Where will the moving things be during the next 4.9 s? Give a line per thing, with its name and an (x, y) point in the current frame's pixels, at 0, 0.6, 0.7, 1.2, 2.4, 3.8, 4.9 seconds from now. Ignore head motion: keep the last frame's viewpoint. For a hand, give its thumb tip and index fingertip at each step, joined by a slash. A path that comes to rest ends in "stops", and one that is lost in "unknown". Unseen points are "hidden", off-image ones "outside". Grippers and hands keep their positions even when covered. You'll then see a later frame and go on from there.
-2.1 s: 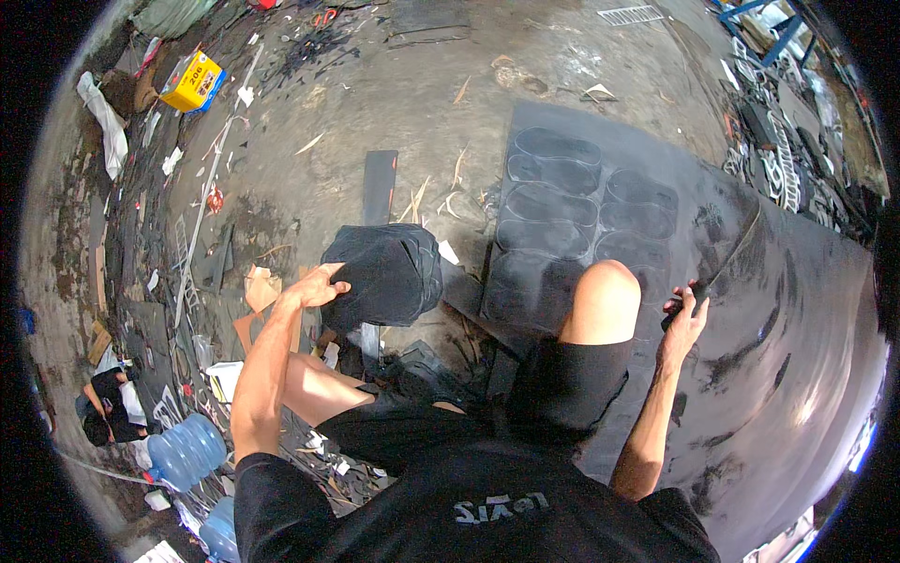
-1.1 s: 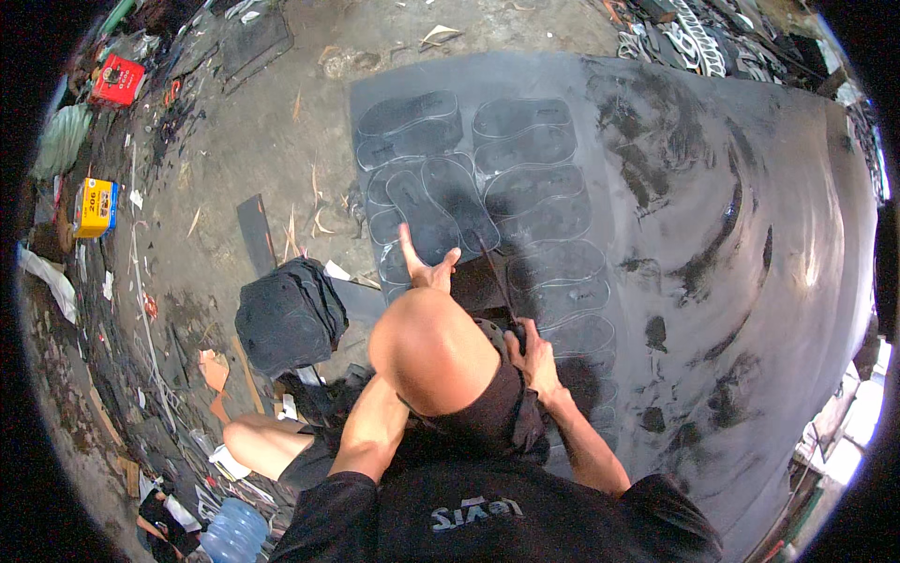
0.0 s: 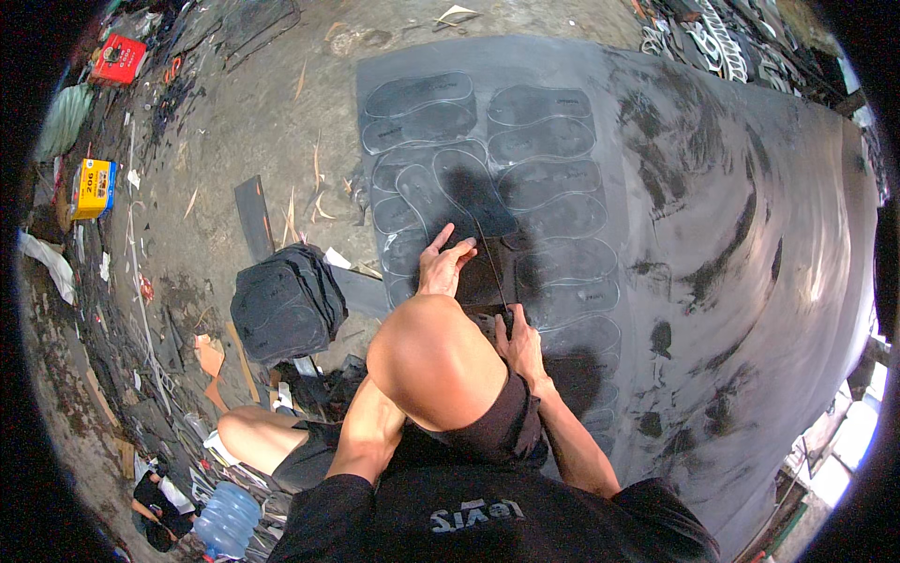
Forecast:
long knife with black handle: (496, 281) (479, 237) (479, 231) (468, 210) (449, 173) (409, 158) (449, 202)
black rubber sole piece: (453, 197) (454, 198) (454, 196) (449, 200) (449, 191) (409, 211) (419, 238)
left hand: (470, 241)/(452, 225) (467, 241)/(453, 226) (468, 241)/(453, 226) (460, 240)/(447, 222) (445, 229)/(443, 208) (397, 248)/(395, 220) (400, 202)/(394, 198)
right hand: (499, 318)/(509, 310) (482, 275)/(498, 263) (481, 271)/(500, 253) (480, 246)/(496, 228) (473, 228)/(467, 215) (421, 186)/(434, 194) (479, 247)/(489, 227)

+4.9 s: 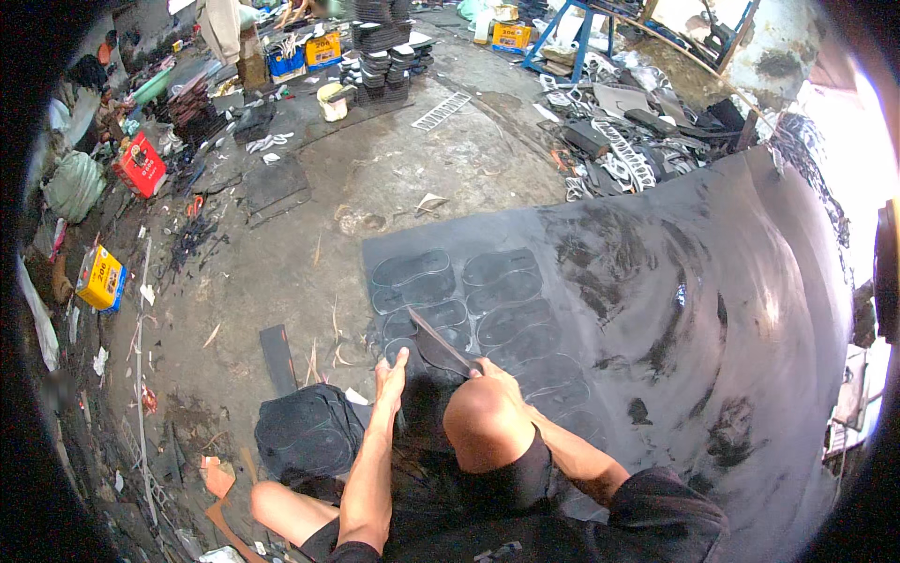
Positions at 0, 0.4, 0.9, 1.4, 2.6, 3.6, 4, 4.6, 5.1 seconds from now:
long knife with black handle: (444, 346) (479, 370) (507, 336) (509, 296) (318, 335) (324, 375) stops
black rubber sole piece: (422, 380) (426, 350) (447, 332) (423, 283) (306, 442) (347, 362) (421, 298) (407, 262) (405, 262)
left hand: (405, 351)/(398, 351) (420, 326)/(406, 328) (454, 311)/(439, 313) (448, 268)/(430, 266) (273, 429)/(279, 425) (304, 377)/(308, 370) (372, 317)/(366, 318) (368, 278)/(363, 280) (367, 277)/(361, 278)
right hand: (471, 377)/(477, 362) (516, 402)/(525, 381) (532, 366)/(543, 342) (541, 335)/(557, 303) (340, 345)/(342, 317) (398, 336)/(398, 329) (465, 290)/(469, 282) (443, 252)/(449, 252) (442, 251)/(447, 251)

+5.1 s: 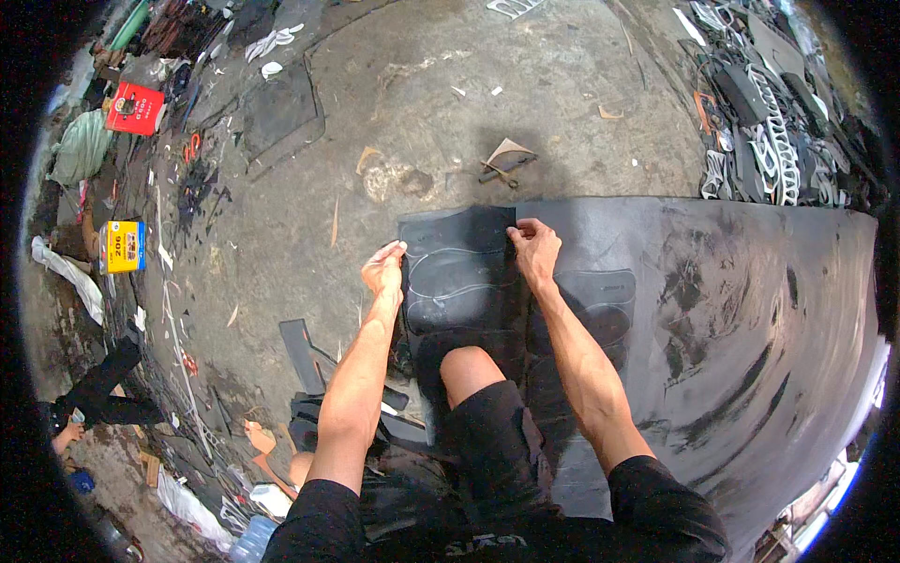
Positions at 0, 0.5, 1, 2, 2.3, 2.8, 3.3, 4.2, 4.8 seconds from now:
black rubber sole piece: (457, 231) (461, 234) (452, 227) (460, 226) (450, 232) (509, 313) (579, 250) (570, 247) (579, 254)
left hand: (404, 246)/(398, 243) (413, 245)/(411, 227) (360, 386)/(347, 378) (407, 387)/(398, 378) (400, 394)/(395, 385) (437, 311)/(429, 298) (527, 251)/(516, 247) (527, 296)/(532, 259) (304, 502)/(301, 500)
right hand: (511, 228)/(519, 224) (513, 226)/(538, 209) (502, 216)/(502, 194) (509, 219)/(513, 196) (496, 230)/(490, 215) (562, 320)/(577, 298) (626, 246)/(632, 239) (590, 237)/(610, 213) (470, 358)/(472, 336)

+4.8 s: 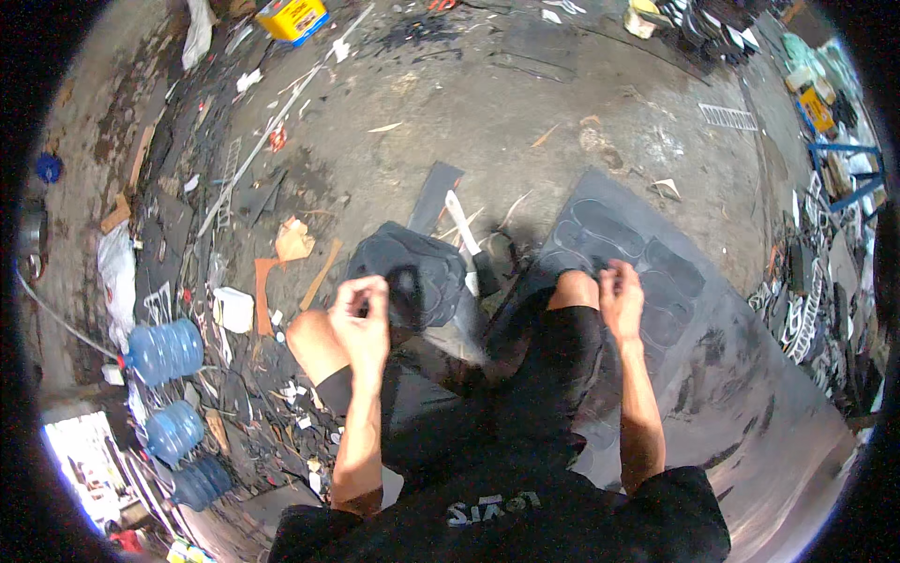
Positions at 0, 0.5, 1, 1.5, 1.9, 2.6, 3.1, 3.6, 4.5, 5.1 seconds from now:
black rubber sole piece: (415, 270) (375, 273) (436, 314) (569, 390) (594, 424) (482, 362) (487, 361) (439, 321) outside outside
stack of black rubber sole pieces: (405, 279) (405, 279) (405, 279) (413, 277) (412, 285) (420, 262) (420, 268) (368, 212) (559, 471) outside
left hand: (378, 287)/(376, 283) (345, 211)/(338, 199) (361, 208)/(355, 195) (383, 258)/(386, 243) (387, 271)/(388, 227) (364, 230)/(381, 232) (356, 242)/(375, 244) (293, 202)/(322, 192) (535, 464)/(556, 444) (548, 562)/(558, 550)
right hand: (596, 276)/(604, 264) (416, 286)/(440, 260) (480, 318)/(499, 311) (585, 381)/(609, 379) (611, 408)/(652, 414) (500, 333)/(530, 330) (493, 335)/(522, 342) (452, 326)/(470, 317) outside outside

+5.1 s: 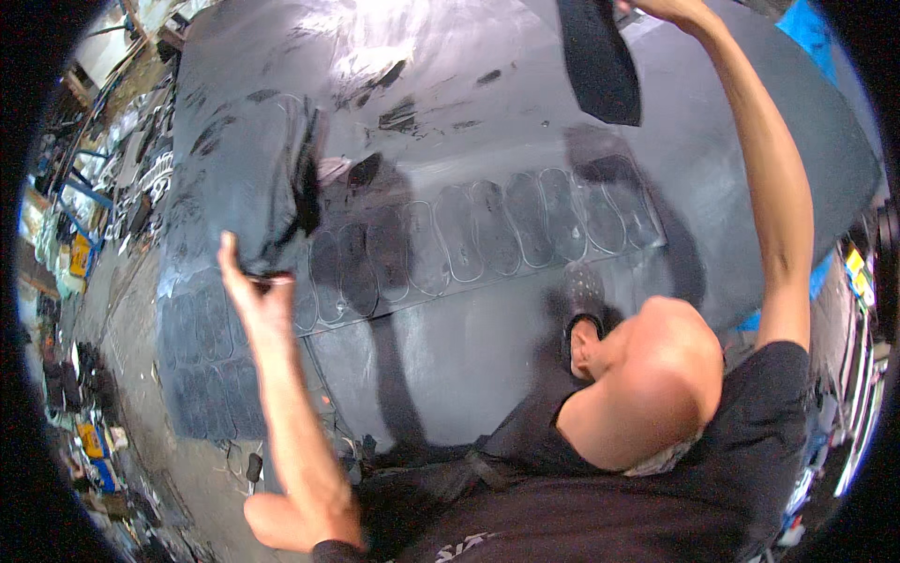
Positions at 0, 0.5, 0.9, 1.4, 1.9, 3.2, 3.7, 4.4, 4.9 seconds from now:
black rubber sole piece: (600, 59) (601, 83) (585, 103) (583, 118) (582, 122) (578, 114) (581, 124) stops
stack of black rubber sole pieces: (260, 183) (369, 276) (376, 259) stops
black rubber double-sole piece: hidden hidden hidden hidden hidden (370, 280) (359, 261) (478, 118) (527, 132)
left hand: (227, 240)/(247, 228) (351, 317)/(350, 333) (574, 166)/(558, 162) (580, 164)/(566, 172) (582, 165)/(564, 168) (364, 315)/(341, 355) (360, 322)/(342, 309) (480, 205)/(460, 202) (551, 177)/(539, 188)
right hand: outside (593, 48)/(583, 37) (565, 73)/(557, 67) (568, 95)/(559, 87) (569, 100)/(562, 90) (557, 168)/(566, 137) (496, 198)/(485, 185) (507, 64)/(488, 54) (538, 97)/(529, 89)

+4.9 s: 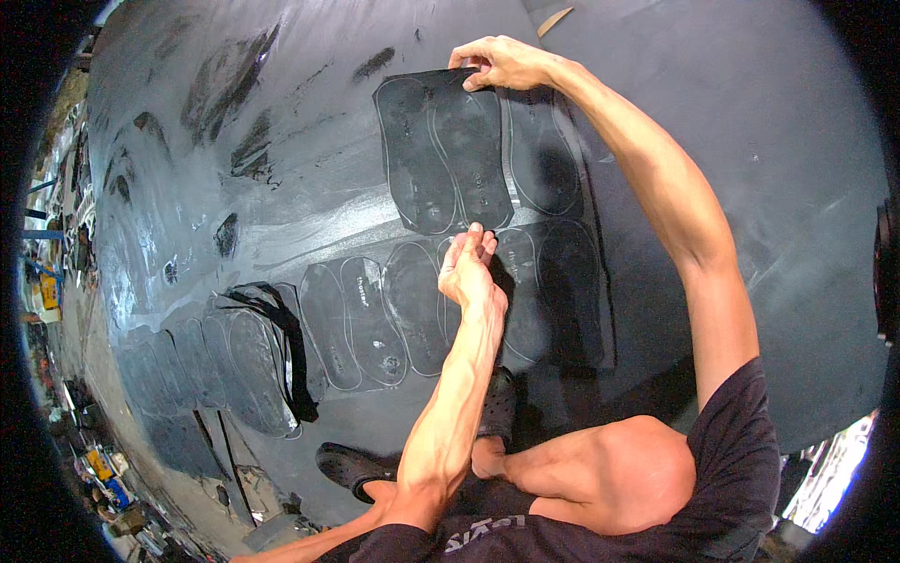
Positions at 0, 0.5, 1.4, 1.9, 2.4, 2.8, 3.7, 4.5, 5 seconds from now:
black rubber double-sole piece: hidden hidden (250, 352) (246, 353) (304, 191) (351, 182) (348, 182) (316, 202) (316, 202)
left hand: (478, 226)/(465, 231) (482, 225)/(477, 230) (275, 389)/(255, 411) (276, 406)/(256, 398) (331, 271)/(322, 276) (376, 245)/(374, 255) (386, 240)/(357, 239) (286, 341)/(271, 332) (202, 365)/(199, 363)
right hand: (466, 87)/(454, 71) (471, 95)/(457, 76) (423, 178)/(416, 133) (257, 310)/(237, 281) (314, 129)/(307, 113) (360, 123)/(354, 106) (359, 122)/(338, 95) (330, 294)/(310, 256) (275, 334)/(253, 324)

